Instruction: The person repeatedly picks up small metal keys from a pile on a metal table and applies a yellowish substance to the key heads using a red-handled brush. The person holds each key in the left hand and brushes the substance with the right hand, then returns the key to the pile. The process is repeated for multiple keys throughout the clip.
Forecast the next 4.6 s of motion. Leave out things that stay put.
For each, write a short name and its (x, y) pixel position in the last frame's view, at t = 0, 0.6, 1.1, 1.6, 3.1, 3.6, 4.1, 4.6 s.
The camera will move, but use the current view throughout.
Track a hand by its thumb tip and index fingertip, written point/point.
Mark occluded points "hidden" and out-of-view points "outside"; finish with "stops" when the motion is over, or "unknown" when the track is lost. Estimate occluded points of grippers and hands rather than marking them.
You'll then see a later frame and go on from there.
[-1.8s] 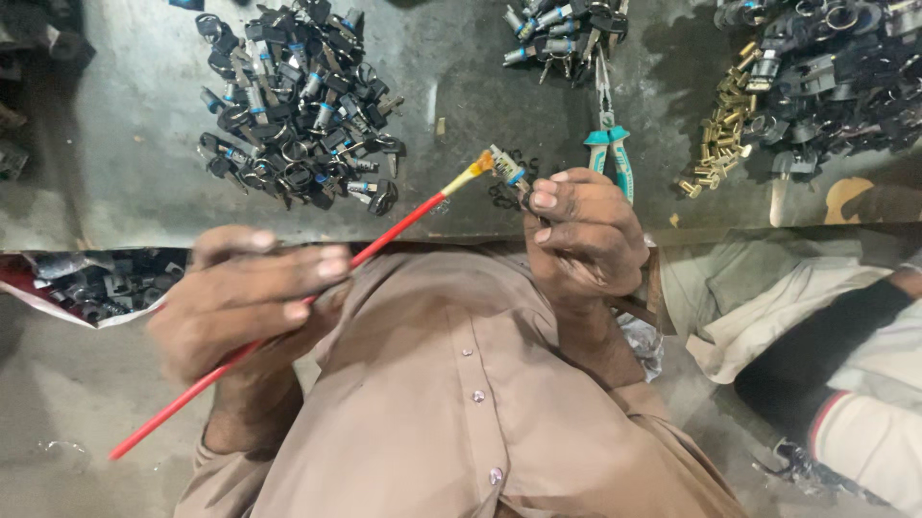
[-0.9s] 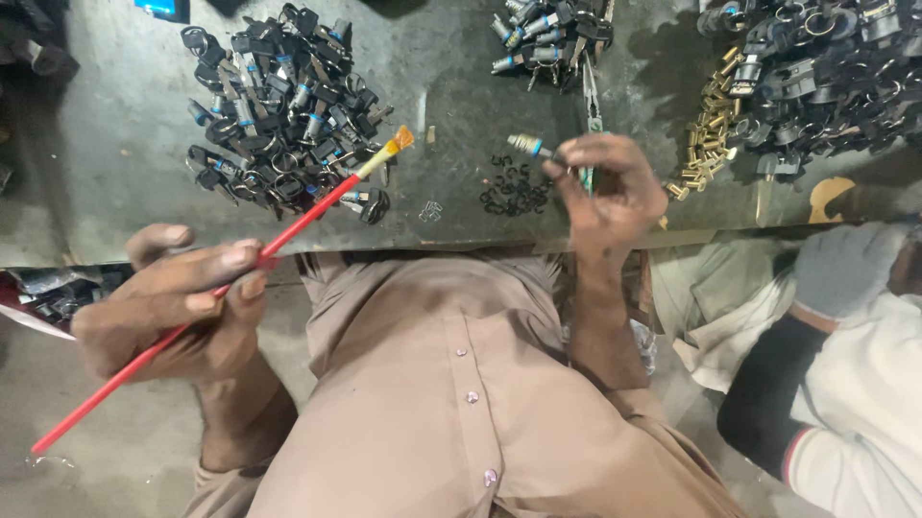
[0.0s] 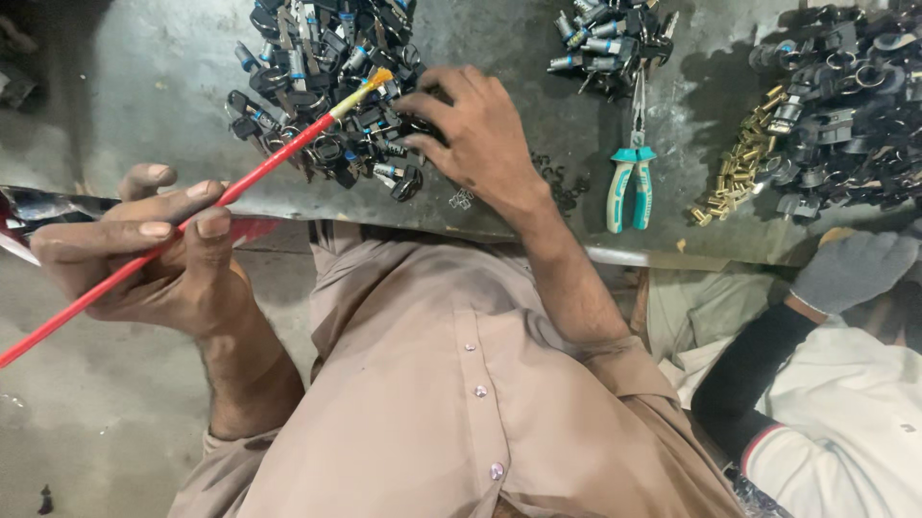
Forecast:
red-handled brush: (194, 219) (205, 211) (198, 215) (211, 210) (335, 142) (263, 118) (335, 227) (360, 247)
black-headed key in lock cylinder: (419, 122) (465, 120) hidden hidden hidden hidden hidden hidden
black-headed key in blue-banded lock cylinder: (399, 177) (399, 177) (399, 177) (401, 174) (471, 213) (510, 201) (577, 221) (581, 224)
left hand: (212, 213)/(136, 230) (221, 198)/(149, 217) (211, 201)/(146, 220) (229, 196)/(162, 218) (298, 155)/(262, 156) (204, 144)/(167, 118) (333, 238)/(204, 174) (346, 260)/(255, 228)
right hand: (406, 145)/(409, 110) (458, 129)/(451, 100) unknown

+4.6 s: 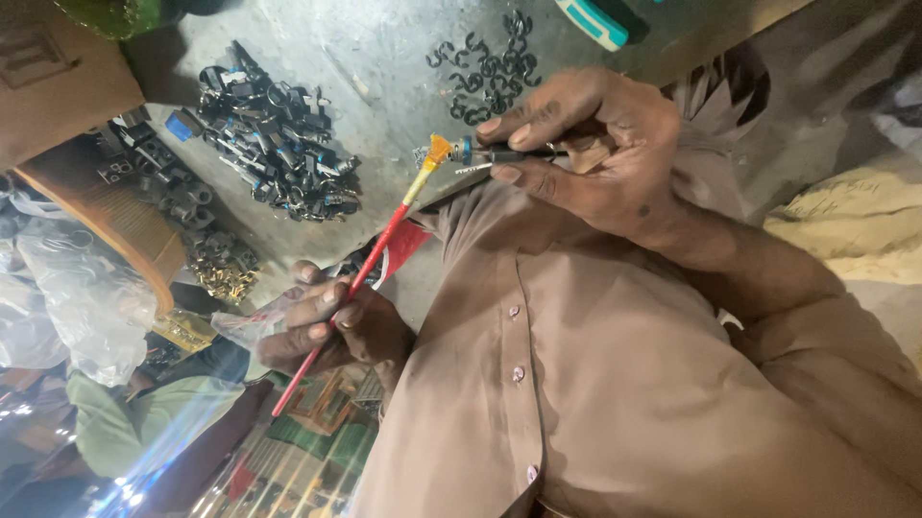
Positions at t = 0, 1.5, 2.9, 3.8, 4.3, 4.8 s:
red-handled brush: (359, 278) (390, 298) (341, 339) (340, 256) (363, 256) (380, 268)
black-headed key in blue-banded lock cylinder: (467, 150) (418, 155) (413, 130) (390, 100) (376, 118) (373, 130)
left hand: (337, 307)/(271, 329) (402, 323)/(375, 345) (333, 386)/(344, 373) (328, 284)/(315, 293) (360, 275)/(341, 295) (391, 288)/(378, 320)
right hand: (500, 170)/(525, 138) (461, 153)/(491, 118) (464, 134)/(505, 92) (441, 114)/(460, 78) (424, 118)/(460, 58) (433, 127)/(453, 91)

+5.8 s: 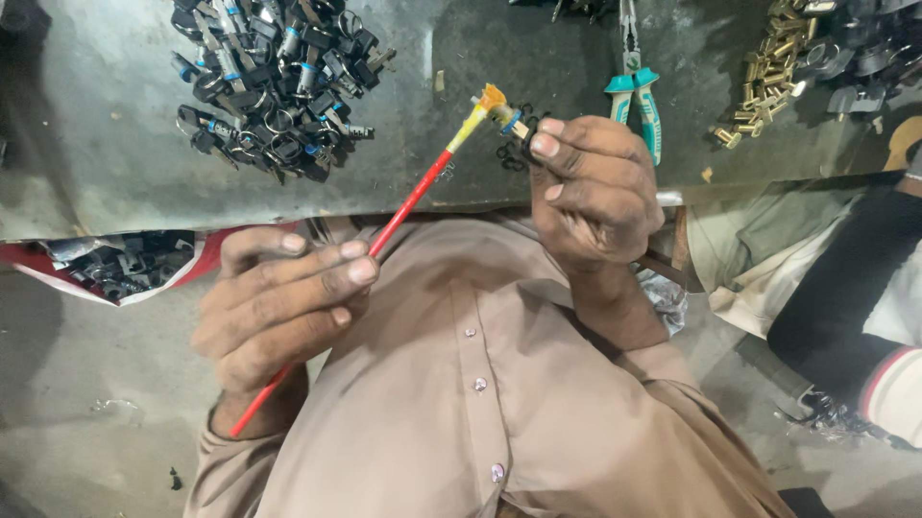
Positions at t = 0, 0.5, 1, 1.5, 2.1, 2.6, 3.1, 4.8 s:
red-handled brush: (369, 259) (371, 282) (367, 278) (378, 276) (345, 248) (228, 221) (199, 263) (178, 261)
black-headed key in blue-banded lock cylinder: (516, 124) (526, 115) (529, 123) (528, 117) (562, 88) hidden hidden hidden
left hand: (362, 294)/(338, 315) (352, 333)/(342, 338) (355, 319)/(341, 346) (359, 314)/(343, 343) (342, 297)/(321, 317) (236, 253)/(201, 290) (190, 277)/(144, 308) (173, 269)/(135, 299)
right hand: (527, 142)/(567, 184) (547, 131)/(581, 179) (538, 143)/(617, 151) (539, 139)/(612, 151) (572, 115)/(634, 116) outside (358, 49)/(306, 22) (457, 4)/outside

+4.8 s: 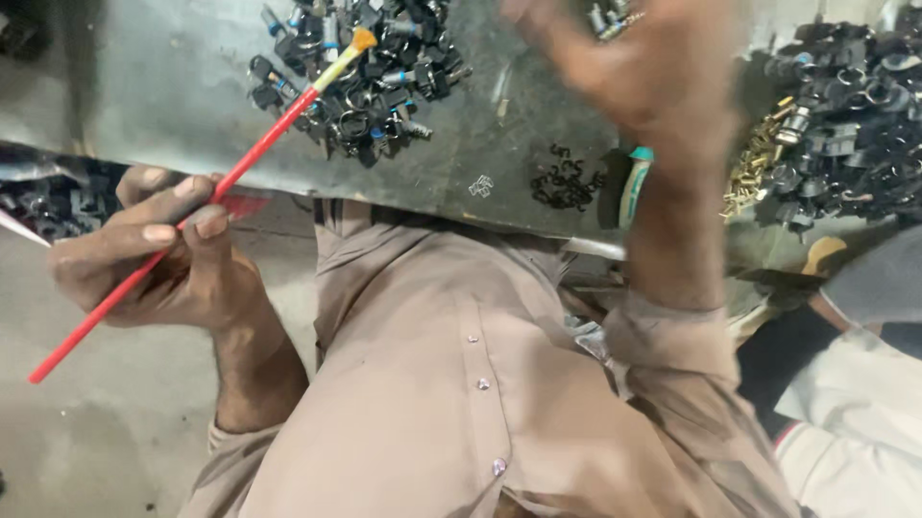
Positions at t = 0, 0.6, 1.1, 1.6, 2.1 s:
red-handled brush: (206, 203) (215, 197) (369, 152) (328, 134) (359, 152)
black-headed key in blue-banded lock cylinder: (408, 76) (418, 72) (402, 223) (546, 176) (522, 204)
left hand: (201, 209)/(144, 232) (211, 209)/(153, 226) (347, 158)/(288, 156) (329, 139)/(274, 141) (362, 154)/(307, 154)
right hand: (552, 48)/(555, 11) (433, 92)/(444, 63) (427, 223)/(425, 201) (533, 188)/(551, 173) (511, 209)/(530, 196)

